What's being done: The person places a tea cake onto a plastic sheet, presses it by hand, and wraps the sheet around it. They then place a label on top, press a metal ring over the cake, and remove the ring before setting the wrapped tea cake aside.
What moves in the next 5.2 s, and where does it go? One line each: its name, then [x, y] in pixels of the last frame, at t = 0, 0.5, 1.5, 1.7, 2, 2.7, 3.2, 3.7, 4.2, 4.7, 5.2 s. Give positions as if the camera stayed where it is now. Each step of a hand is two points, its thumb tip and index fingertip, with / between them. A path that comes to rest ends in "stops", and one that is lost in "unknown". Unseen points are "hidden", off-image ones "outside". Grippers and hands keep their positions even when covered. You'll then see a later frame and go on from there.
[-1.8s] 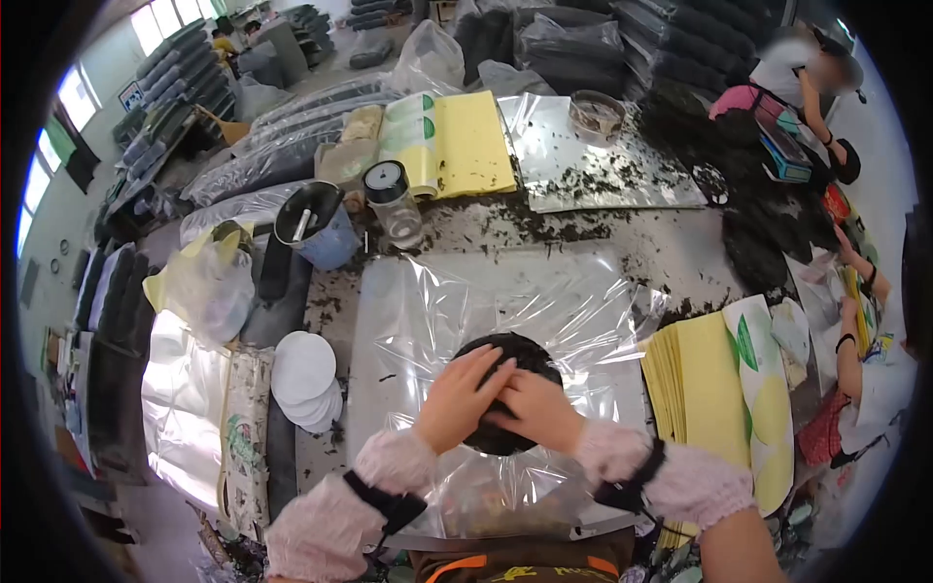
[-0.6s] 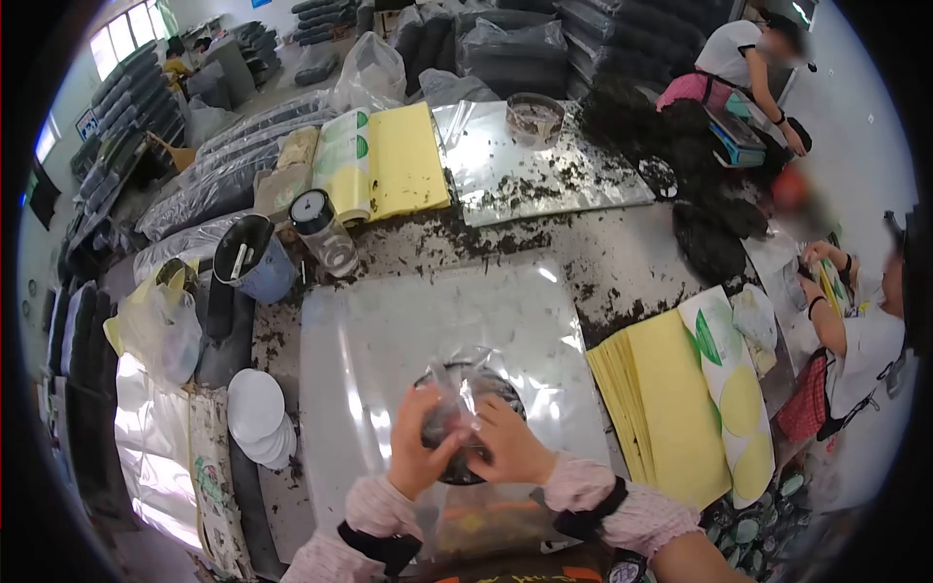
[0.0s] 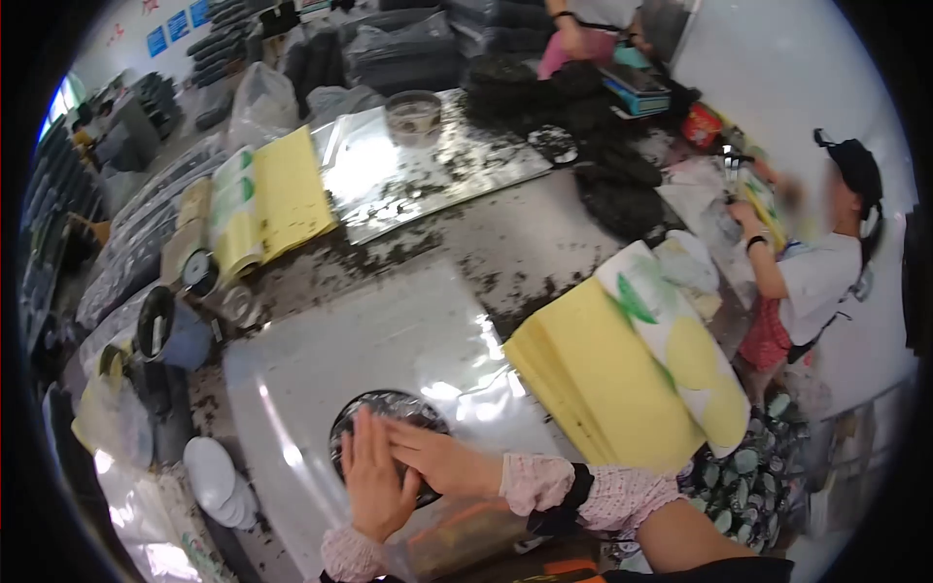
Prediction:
metal ring mold: [389, 447] [389, 447] [389, 447] [389, 447] [392, 449] [394, 516] [383, 496] [398, 538] [372, 439] stops
round green label: [644, 291] [643, 285] [375, 455] [378, 445] [385, 453] hidden hidden hidden hidden hidden hidden
clear plastic sheet: hidden hidden hidden hidden hidden [342, 475] [372, 453] [383, 453] [385, 443] [386, 429] [386, 429]
white paper disc: [208, 471] [208, 471] [208, 471] [208, 471] [208, 471] [208, 471] [208, 471] [208, 471] [208, 471] [211, 471] [224, 447]
dark round tea cake: hidden hidden hidden hidden hidden hidden hidden [535, 227] [535, 227] [535, 227] [499, 216]
left hand: [413, 469]/[374, 420] [426, 465]/[380, 421] [368, 466]/[346, 423] [418, 460]/[401, 413] [388, 457]/[374, 422] [341, 517]/[328, 501] outside/[326, 581] outside/[333, 581] outside/[337, 580] [223, 490]/[218, 486] [246, 486]/[246, 483]
right hand: [415, 461]/[391, 438] [659, 294]/[661, 291] [380, 491]/[346, 441] [380, 485]/[349, 433] [385, 495]/[357, 442] [376, 537]/[362, 504] [437, 541]/[431, 519] [458, 572]/[447, 552] [424, 513]/[415, 470] [541, 317]/[536, 278] [513, 267]/[507, 224]

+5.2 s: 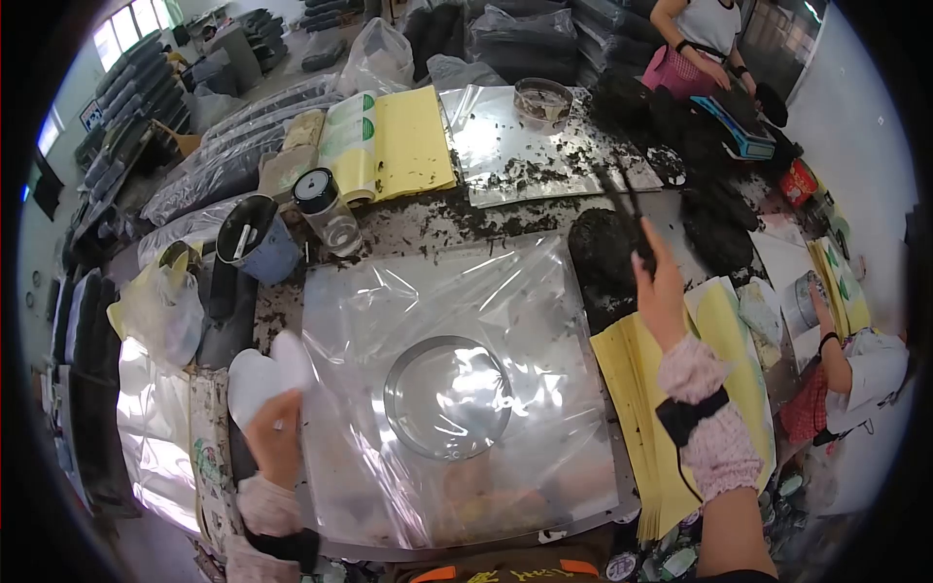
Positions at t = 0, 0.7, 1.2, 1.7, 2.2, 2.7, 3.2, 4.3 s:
dark round tea cake: [627, 216] [440, 398] [448, 395] [458, 401] hidden hidden hidden hidden
dark round tea cake: [602, 252] [602, 252] [602, 252] [603, 242] [456, 402] [436, 401] stops
left hand: [301, 409]/[301, 405] [441, 452]/[422, 356] [447, 439]/[439, 360] [469, 351]/[474, 328] [408, 408]/[406, 376] [450, 440]/[468, 374] [324, 471]/[323, 466] [458, 414]/[433, 382]
right hand: [632, 264]/[637, 224] [465, 431]/[455, 349] [466, 412]/[463, 362] [608, 261]/[603, 236] [438, 453]/[425, 384] [423, 448]/[419, 394] [561, 447]/[569, 407] [471, 398]/[467, 363]

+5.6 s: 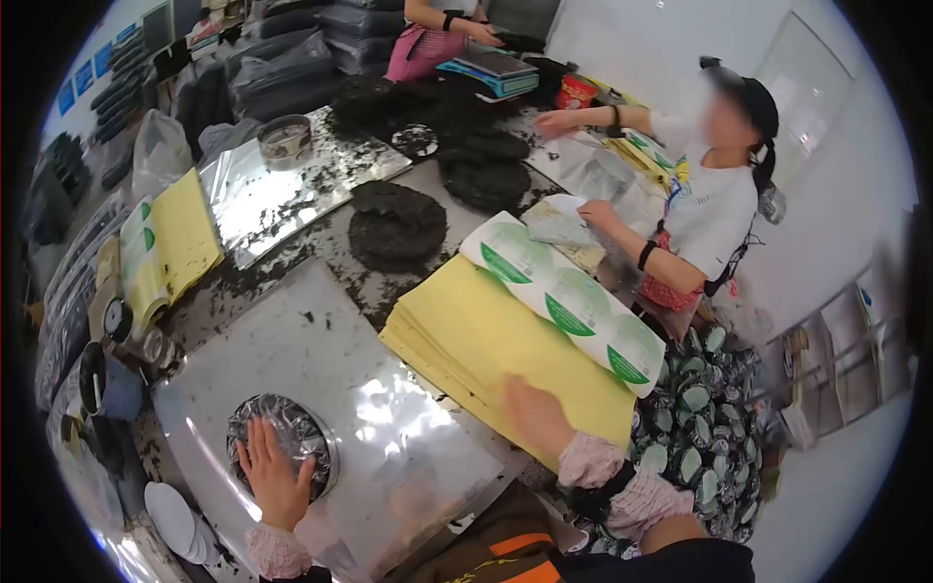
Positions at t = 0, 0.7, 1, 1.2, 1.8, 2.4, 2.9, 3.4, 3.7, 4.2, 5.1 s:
clear plastic sheet: [278, 445] [279, 446] [276, 447] [279, 445] [287, 446] [287, 445] [288, 444] [270, 450] [268, 449] [258, 446] [283, 452]
used label backing sheet: hidden hidden [671, 343] [640, 372] hidden hidden hidden hidden hidden hidden hidden
round green label: [630, 350] [630, 350] [630, 350] [630, 350] [630, 350] [630, 350] [633, 345] [334, 400] [261, 455] [253, 453] [275, 450]
right hand: [515, 401]/[520, 386] [631, 372]/[633, 366] [693, 298]/[692, 293] [652, 357]/[653, 354] [624, 377]/[631, 363] [619, 380]/[627, 368] [645, 357]/[646, 355] [358, 451]/[336, 394] [305, 493]/[265, 433] [258, 478]/[226, 427] [287, 496]/[244, 452]

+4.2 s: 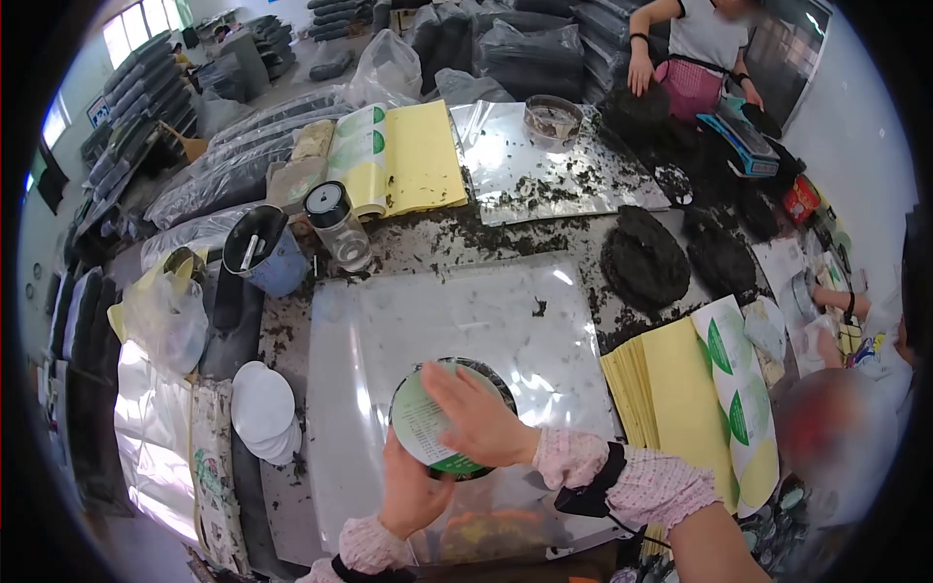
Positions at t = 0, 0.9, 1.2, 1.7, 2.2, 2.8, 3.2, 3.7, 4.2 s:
metal ring mold: [455, 417] [455, 417] [491, 473] [433, 485] [437, 483] [387, 535] [459, 416] stops
clear plastic sheet: [455, 415] [464, 425] [427, 427] hidden hidden hidden hidden hidden hidden
dark round tea cake: [455, 417] [466, 423] [431, 423] hidden hidden hidden hidden hidden hidden
round green label: [445, 418] [456, 419] [425, 427] hidden hidden hidden hidden hidden hidden
clear plastic sheet: hidden hidden hidden [426, 443] [434, 437] [451, 435] [461, 405] stops
left hand: [450, 460]/[424, 416] [421, 434]/[421, 409] [468, 478]/[474, 455] [341, 527]/[334, 520] [346, 547]/[340, 539] [328, 539]/[325, 539] [294, 457]/[293, 451] [275, 432]/[274, 425] [281, 433]/[279, 430]
right hand: [435, 445]/[425, 379] [435, 464]/[421, 406] [440, 436]/[445, 394] [488, 524]/[480, 484] [473, 533]/[482, 516] [452, 567]/[440, 543] [538, 567]/[523, 557] [670, 262]/[668, 246] [663, 237]/[678, 251]

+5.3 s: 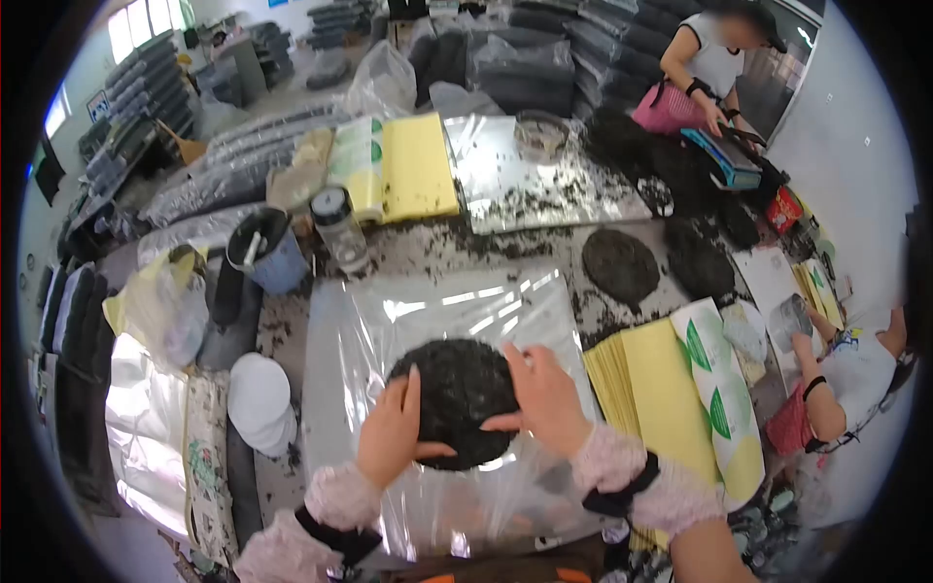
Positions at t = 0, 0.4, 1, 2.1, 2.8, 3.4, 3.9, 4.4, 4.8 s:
clear plastic sheet: [449, 408] [449, 408] [449, 408] [449, 408] [449, 408] [449, 408] [453, 400] [466, 390] [456, 411]
dark round tea cake: [621, 265] [621, 265] [621, 265] [454, 401] [455, 408] [455, 411] [461, 411] stops
left hand: [445, 449]/[416, 371] [437, 436]/[435, 359] [464, 420]/[467, 391] [417, 395]/[423, 370] [458, 409]/[478, 379] [318, 439]/[324, 422] [460, 454]/[445, 419] [471, 408]/[458, 392] [481, 437]/[469, 379]
right hand: [485, 422]/[502, 349] [471, 410]/[460, 356] [574, 327]/[581, 296] [426, 447]/[425, 383] [429, 445]/[437, 399] [593, 414]/[587, 391] [481, 424]/[501, 370] [477, 383]/[484, 333] [476, 426]/[469, 407]

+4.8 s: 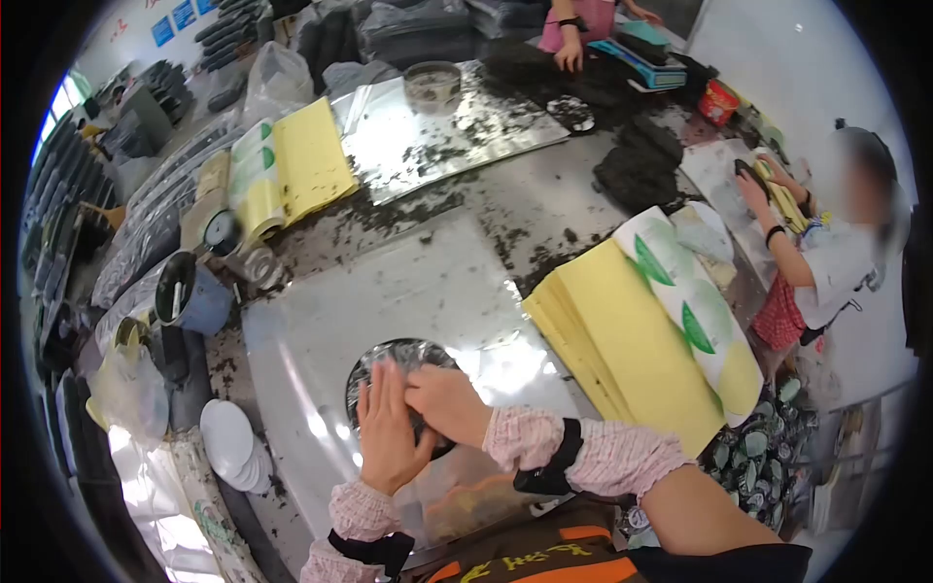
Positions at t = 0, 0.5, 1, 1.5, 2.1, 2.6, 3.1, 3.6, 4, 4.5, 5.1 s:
metal ring mold: [405, 399] [405, 399] [405, 399] [405, 399] [404, 404] [437, 467] [404, 465] [403, 474] [380, 553] [390, 409] [390, 409]
round green label: [704, 321] [707, 312] [426, 399] [395, 403] [395, 408] hidden hidden hidden hidden hidden hidden
clear plastic sheet: hidden hidden hidden hidden hidden [358, 443] [358, 443] [382, 423] [381, 425] [394, 391] [394, 391]
white paper disc: [227, 436] [227, 436] [227, 436] [227, 436] [227, 436] [227, 436] [227, 436] [227, 436] [227, 436] [224, 433] [389, 394]
left hand: [428, 424]/[393, 368] [435, 423]/[397, 370] [437, 420]/[411, 379] [387, 415]/[359, 368] [362, 413]/[343, 392] [383, 466]/[377, 448] [356, 551]/[350, 547] [355, 560]/[347, 551] [324, 549]/[324, 545] [244, 452]/[234, 446] [386, 444]/[391, 432]
right hand: [421, 413]/[409, 394] [706, 340]/[708, 330] [468, 438]/[458, 378] [388, 441]/[354, 393] [393, 447]/[369, 388] [396, 471]/[380, 455] [465, 501]/[450, 462] [460, 515]/[462, 496] [441, 555]/[405, 520] [559, 506]/[539, 496] [550, 218]/[550, 188]

